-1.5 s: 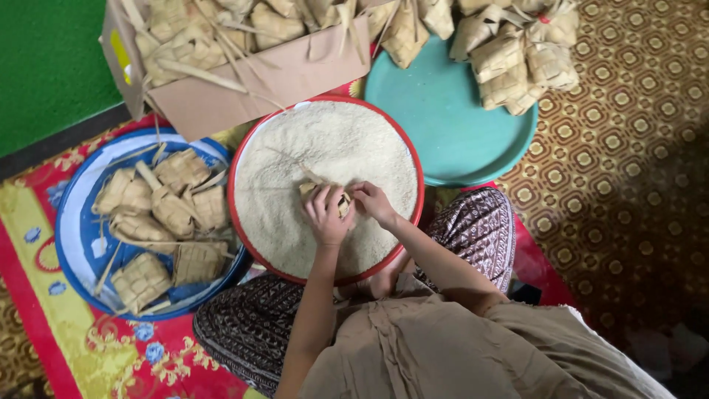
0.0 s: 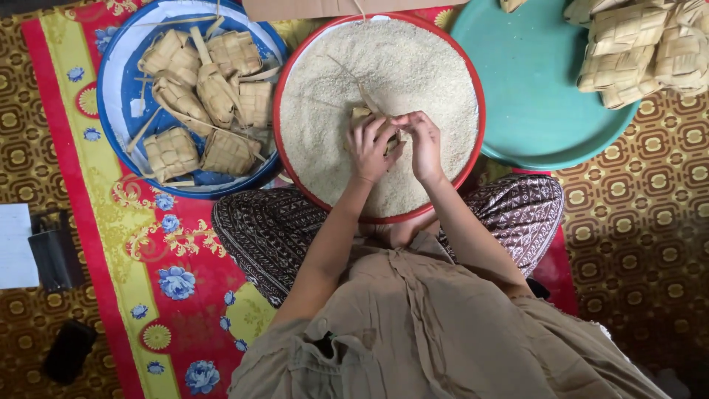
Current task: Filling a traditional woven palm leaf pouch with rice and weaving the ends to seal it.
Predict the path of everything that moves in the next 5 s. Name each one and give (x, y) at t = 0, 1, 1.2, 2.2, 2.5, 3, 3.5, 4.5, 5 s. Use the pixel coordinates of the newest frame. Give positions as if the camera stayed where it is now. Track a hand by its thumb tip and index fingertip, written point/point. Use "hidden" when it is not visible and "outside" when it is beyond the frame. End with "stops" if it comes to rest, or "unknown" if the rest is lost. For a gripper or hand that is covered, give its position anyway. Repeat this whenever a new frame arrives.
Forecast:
left hand: (405, 138)/(399, 122) (407, 139)/(399, 123) (407, 135)/(400, 118) (404, 130)/(399, 111) (405, 132)/(400, 106) (410, 130)/(403, 110) stops
right hand: (415, 114)/(400, 120) (412, 117)/(402, 109) (425, 109)/(416, 104) (446, 110)/(436, 107) (432, 91)/(418, 92) (444, 98)/(435, 97) (445, 100)/(437, 99) (454, 108)/(441, 105) (459, 95)/(449, 99)

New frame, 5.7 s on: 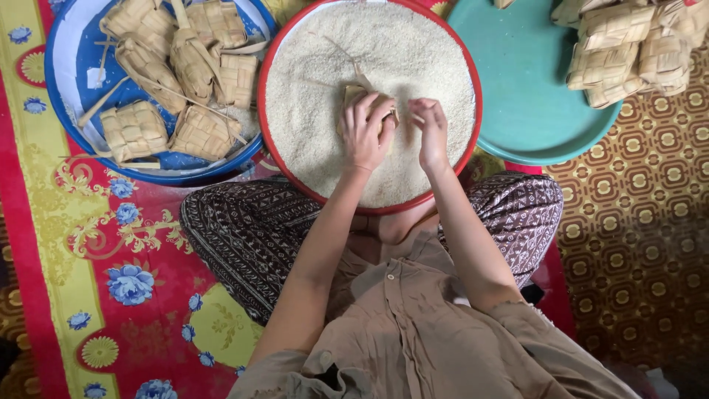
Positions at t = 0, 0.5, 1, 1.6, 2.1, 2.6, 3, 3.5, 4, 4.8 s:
left hand: (394, 117)/(395, 100) (380, 105)/(384, 92) (378, 102)/(380, 91) (373, 106)/(383, 101) (377, 111)/(386, 104) (377, 112)/(386, 104) (380, 117)/(393, 112) (395, 119)/(392, 106) (399, 125)/(396, 108) (399, 126)/(397, 108)
right hand: (418, 103)/(412, 102) (379, 138)/(386, 98) (374, 137)/(388, 104) (365, 156)/(388, 109) (365, 154)/(386, 111) (372, 154)/(385, 112) (367, 153)/(384, 116) (369, 154)/(383, 118) (396, 160)/(396, 123) (383, 161)/(392, 123)

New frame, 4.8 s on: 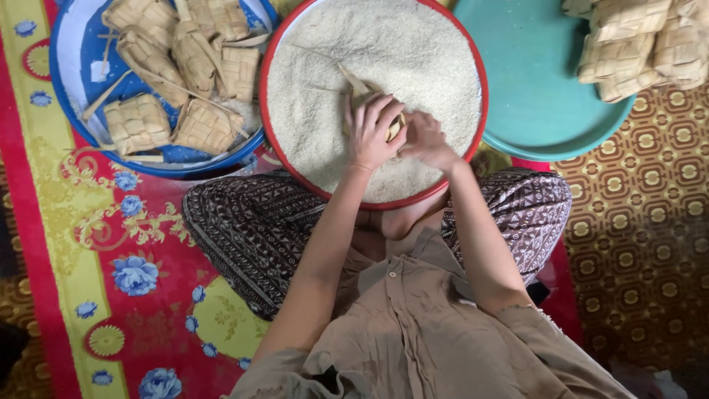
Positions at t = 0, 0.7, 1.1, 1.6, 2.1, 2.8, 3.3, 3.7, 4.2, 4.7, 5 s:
right hand: (389, 156)/(399, 116) (445, 84)/(433, 81) (433, 73)/(416, 75) (421, 93)/(414, 90) (445, 82)/(431, 83) (436, 88)/(425, 86) (429, 73)/(412, 87) (431, 81)/(418, 80) (449, 84)/(437, 85) (434, 76)/(421, 83) (417, 96)/(415, 98)

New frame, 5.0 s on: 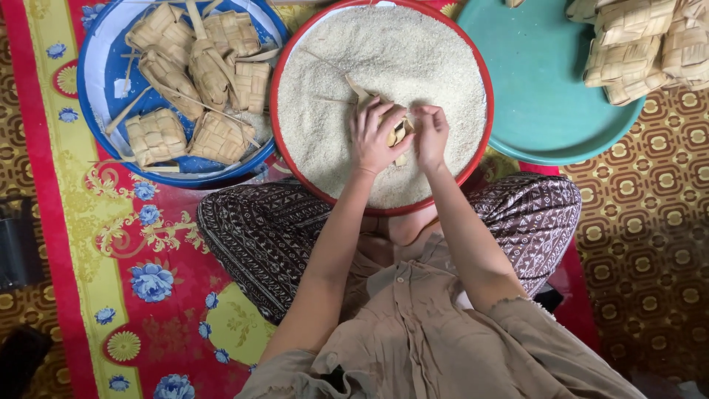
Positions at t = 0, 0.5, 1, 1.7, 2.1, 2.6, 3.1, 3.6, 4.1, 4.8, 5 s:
woven palm leaf pouch: (383, 123) (385, 120) (386, 122) (384, 119) (387, 122) (424, 91) (414, 108) (407, 115) stops
left hand: (413, 129)/(406, 107) (415, 128)/(408, 106) (416, 127)/(408, 106) (413, 128)/(402, 104) (398, 108)/(400, 95) (422, 76)/(428, 61) (404, 116)/(409, 101) (395, 119)/(402, 104) (391, 119)/(404, 102) (396, 115)/(407, 96) (393, 121)/(412, 91)
right hand: (423, 104)/(421, 106) (455, 83)/(437, 88) (423, 101)/(419, 103) (438, 81)/(425, 93) (410, 101)/(401, 89) (418, 122)/(435, 69) (395, 134)/(406, 90) (387, 135)/(402, 102) (381, 139)/(393, 107) (387, 137)/(392, 119) (388, 141)/(390, 117)

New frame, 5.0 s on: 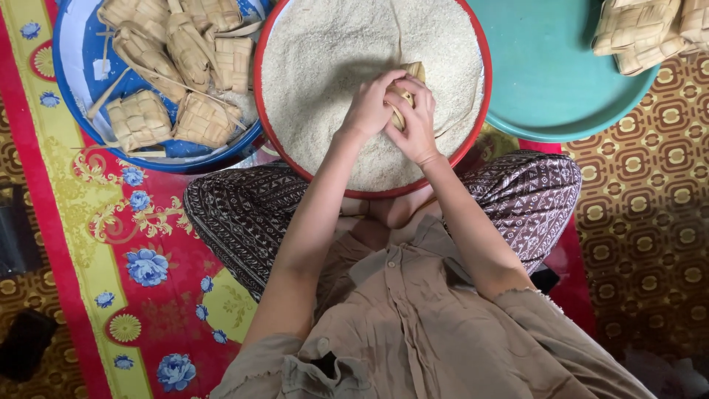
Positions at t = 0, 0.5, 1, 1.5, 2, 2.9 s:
left hand: (385, 101)/(406, 69) (383, 100)/(400, 63) (388, 110)/(393, 82) (394, 94)/(396, 85) (382, 94)/(385, 86) (399, 78)/(398, 84)
right hand: (380, 122)/(382, 96) (376, 121)/(386, 100) (383, 114)/(397, 70) (378, 110)/(393, 78) (383, 120)/(388, 82) (391, 128)/(417, 70)

